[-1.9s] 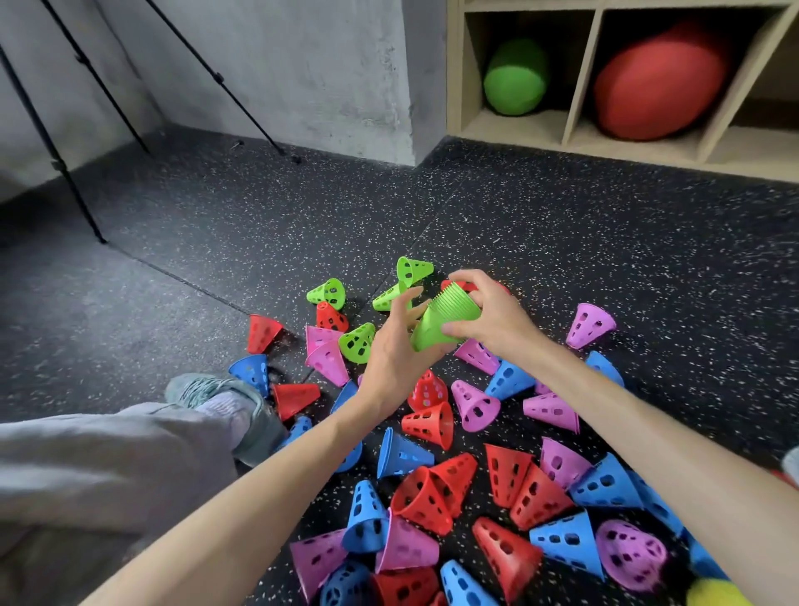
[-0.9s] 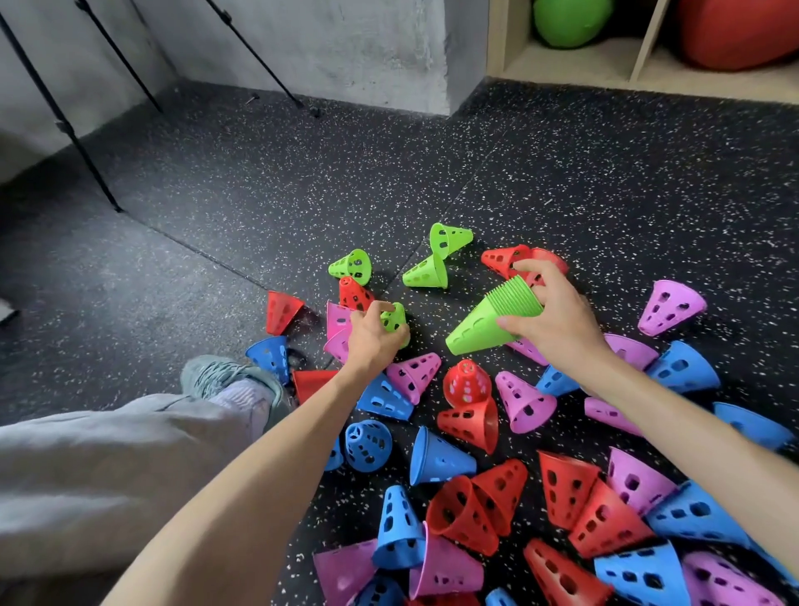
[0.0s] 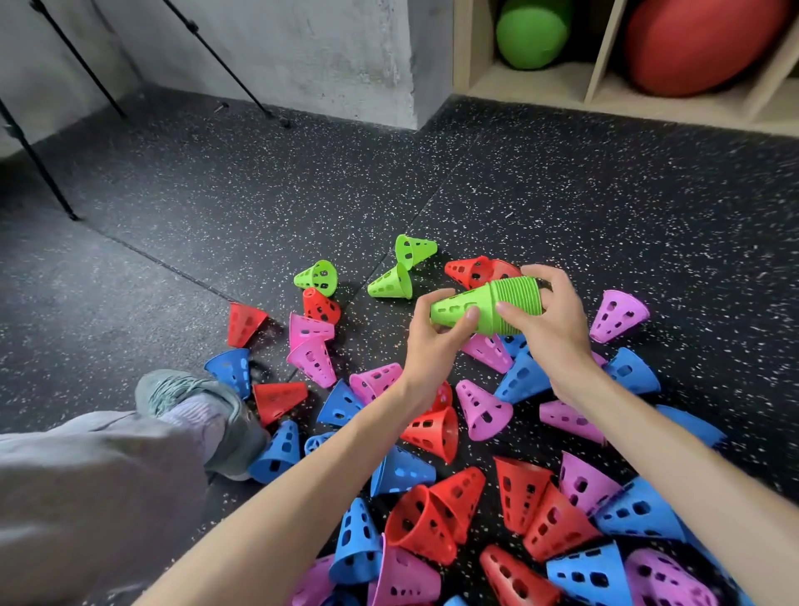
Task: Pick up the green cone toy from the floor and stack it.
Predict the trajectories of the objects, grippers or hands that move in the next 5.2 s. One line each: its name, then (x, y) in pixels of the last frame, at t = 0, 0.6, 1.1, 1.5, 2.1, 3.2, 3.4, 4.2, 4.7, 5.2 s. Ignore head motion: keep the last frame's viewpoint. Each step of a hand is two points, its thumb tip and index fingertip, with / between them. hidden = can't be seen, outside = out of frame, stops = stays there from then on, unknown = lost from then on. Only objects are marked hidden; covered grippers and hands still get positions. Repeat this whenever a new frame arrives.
stack of green cones: (489, 306) (490, 293) (478, 285) (470, 275) (451, 278) (455, 274) (460, 268) (467, 270) stops
green cone: (392, 282) (399, 279) (412, 292) (430, 292) hidden hidden hidden hidden hidden hidden
green cone: (317, 277) (317, 277) (317, 277) (317, 277) (317, 277) (360, 266) (405, 266) hidden hidden hidden
left hand: (478, 311)/(456, 295) (416, 287)/(402, 264) (419, 310)/(403, 273) (441, 309)/(427, 268) (433, 292)/(427, 269) (352, 253)/(350, 252) (394, 250)/(391, 247) (442, 286)/(445, 259) (422, 249)/(423, 241) (420, 262)/(416, 247)
right hand: (495, 306)/(518, 268) (492, 298)/(516, 262) (482, 286)/(504, 253) (464, 284)/(489, 242) (448, 291)/(469, 244) (454, 285)/(478, 245) (460, 275)/(485, 238) (465, 276)/(496, 240) (471, 280)/(501, 247) (466, 280)/(492, 244)

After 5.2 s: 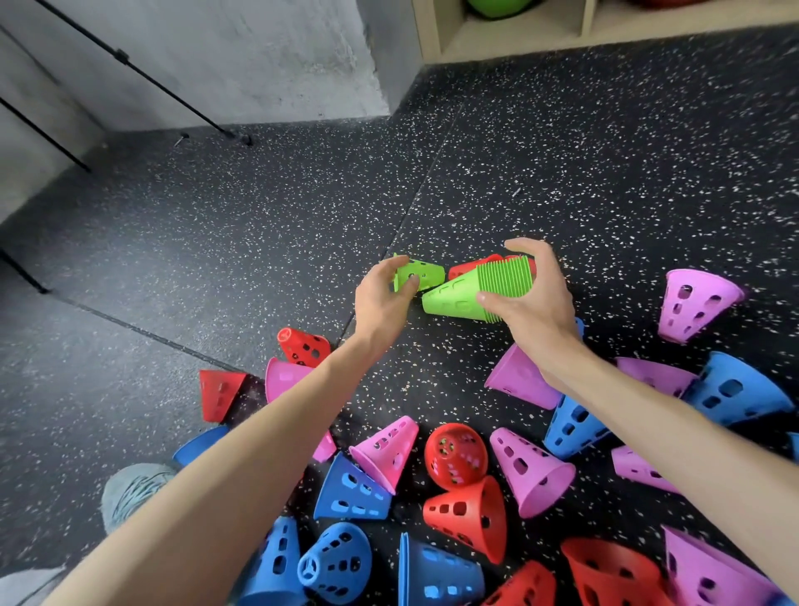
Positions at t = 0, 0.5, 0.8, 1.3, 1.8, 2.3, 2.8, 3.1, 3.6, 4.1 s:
stack of green cones: (481, 289) (507, 240) (542, 288) outside (450, 547) (598, 560) (588, 507) (585, 500) (609, 554) (612, 561)
green cone: (418, 275) (392, 267) (337, 423) outside hidden hidden hidden hidden hidden hidden
red cone: (456, 455) (456, 455) (456, 455) (456, 455) (456, 455) (451, 451) (436, 389) (423, 406) (422, 428) (421, 451)
green cone: hidden hidden hidden hidden hidden hidden (449, 421) (438, 425) (425, 426) (447, 454)
left hand: (414, 279)/(407, 259) (379, 262)/(383, 227) (367, 382)/(373, 377) outside (398, 532)/(387, 444) (457, 478)/(451, 425) (436, 396)/(441, 372) (444, 416)/(440, 376) (407, 466)/(442, 384) (455, 505)/(445, 406)
right hand: (477, 297)/(504, 242) (505, 253)/(541, 163) (541, 305)/(607, 134) outside/(387, 390) outside/(434, 434) (596, 587)/(615, 432) (586, 526)/(606, 394) (582, 519)/(607, 388) (595, 577)/(623, 425) (600, 589)/(636, 427)

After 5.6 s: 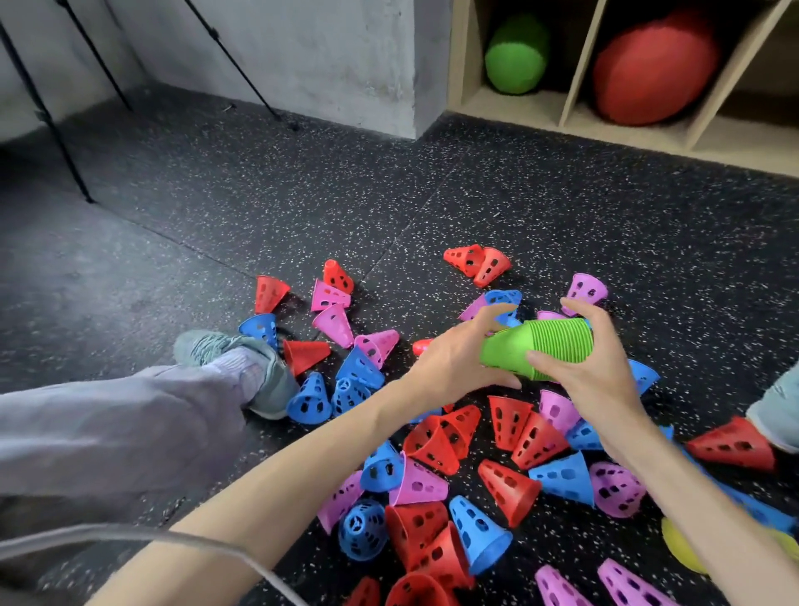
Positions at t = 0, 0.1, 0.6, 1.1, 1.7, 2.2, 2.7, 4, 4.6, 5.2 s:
stack of green cones: (539, 347) (534, 350) (545, 359) (532, 359) (540, 348) (561, 350) (579, 348) (772, 483) (701, 564) (634, 550)
pink cone: hidden (469, 350) (469, 342) (482, 328) stops
green cone: hidden hidden hidden hidden (448, 334) (487, 335) (543, 345) hidden hidden hidden
left hand: (514, 382)/(506, 309) (496, 376)/(491, 311) (461, 362)/(456, 324) (458, 369)/(449, 329) (461, 352)/(444, 317) (499, 363)/(485, 316) (562, 379)/(561, 309) (792, 503)/outside (725, 590)/(726, 522) (637, 570)/(644, 523)
right hand: (527, 354)/(558, 299) (530, 356)/(561, 305) (537, 354)/(570, 314) (524, 352)/(555, 311) (536, 349)/(570, 304) (562, 352)/(600, 305) (581, 351)/(608, 301) outside outside/(752, 560) (664, 594)/(681, 546)

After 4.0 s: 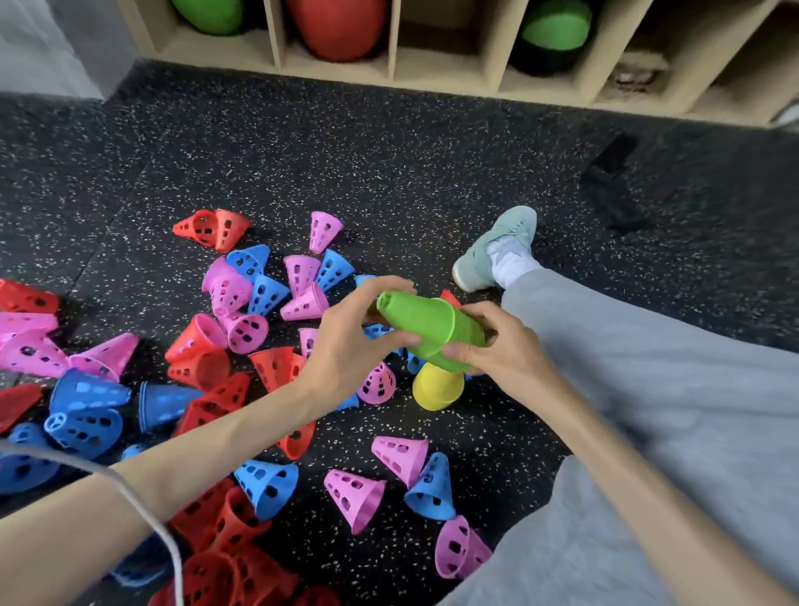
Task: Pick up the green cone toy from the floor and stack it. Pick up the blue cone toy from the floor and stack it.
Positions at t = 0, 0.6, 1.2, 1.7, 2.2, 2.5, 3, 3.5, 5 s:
stack of green cones: (432, 329) (419, 406) (391, 420) (372, 410) (388, 422) stops
blue cone: (327, 392) (327, 392) (327, 392) (327, 392) (327, 392) (327, 392) (327, 392) (324, 393) (352, 374)
left hand: (417, 339)/(409, 290) (405, 418)/(398, 372) (372, 436)/(368, 399) (367, 421)/(358, 387) (382, 424)/(385, 387) (349, 392)/(345, 364) (288, 385)/(284, 348) (300, 390)/(300, 351) (370, 385)/(358, 337)
right hand: (437, 351)/(451, 314) (420, 431)/(436, 386) (394, 441)/(407, 401) (383, 428)/(381, 392) (390, 402)/(383, 374) (374, 394)/(362, 373) (343, 360)/(324, 357) (332, 386)/(320, 377) (471, 354)/(442, 337)

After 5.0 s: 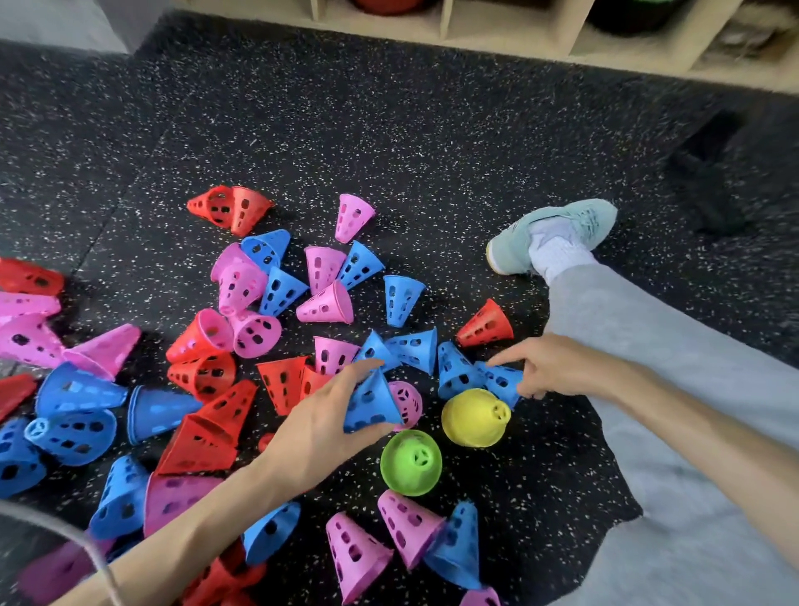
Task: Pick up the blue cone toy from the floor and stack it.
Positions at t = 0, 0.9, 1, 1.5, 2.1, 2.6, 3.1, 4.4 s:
blue cone: (371, 402) (368, 377) (370, 371) (380, 353) (426, 314) (414, 308) (383, 341) (365, 353)
blue cone: (502, 381) (428, 306) (413, 328) (396, 340) hidden hidden hidden hidden
blue cone: (416, 349) (416, 349) (416, 349) (416, 349) (416, 349) (416, 349) (416, 349) (413, 319)
left hand: (392, 425)/(381, 362) (394, 399)/(370, 339) (396, 393)/(364, 326) (406, 367)/(372, 312) (387, 365)/(378, 314) (386, 361)/(357, 312) (403, 354)/(369, 301) (378, 368)/(360, 317)
right hand: (519, 389)/(483, 361) (456, 305)/(440, 272) (436, 325)/(418, 297) (407, 347)/(389, 319) (451, 303)/(437, 285) (441, 300)/(426, 281) (412, 323)/(391, 307) (433, 323)/(422, 307)

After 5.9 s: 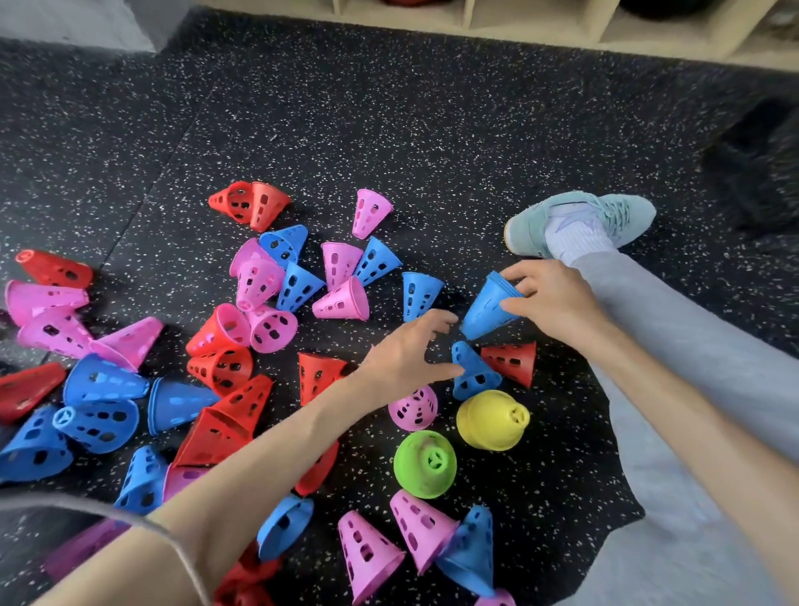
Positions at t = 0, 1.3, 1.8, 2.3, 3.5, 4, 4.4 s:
blue cone: (491, 306) (451, 290) (419, 313) (368, 343) (312, 344) (320, 335) (308, 336)
blue cone: (473, 371) (401, 300) (405, 328) hidden hidden hidden hidden
blue cone: (419, 294) (419, 294) (419, 294) (419, 294) (317, 304) hidden hidden
left hand: (461, 371)/(455, 317) (419, 298)/(393, 288) (425, 340)/(402, 323) (394, 355)/(353, 311) (334, 352)/(291, 308) (349, 343)/(307, 298) (315, 360)/(290, 301)
right hand: (506, 304)/(494, 282) (468, 296)/(458, 269) (441, 309)/(425, 286) (406, 315)/(389, 302) (325, 301)/(298, 286) (333, 339)/(306, 311) (308, 340)/(280, 306)

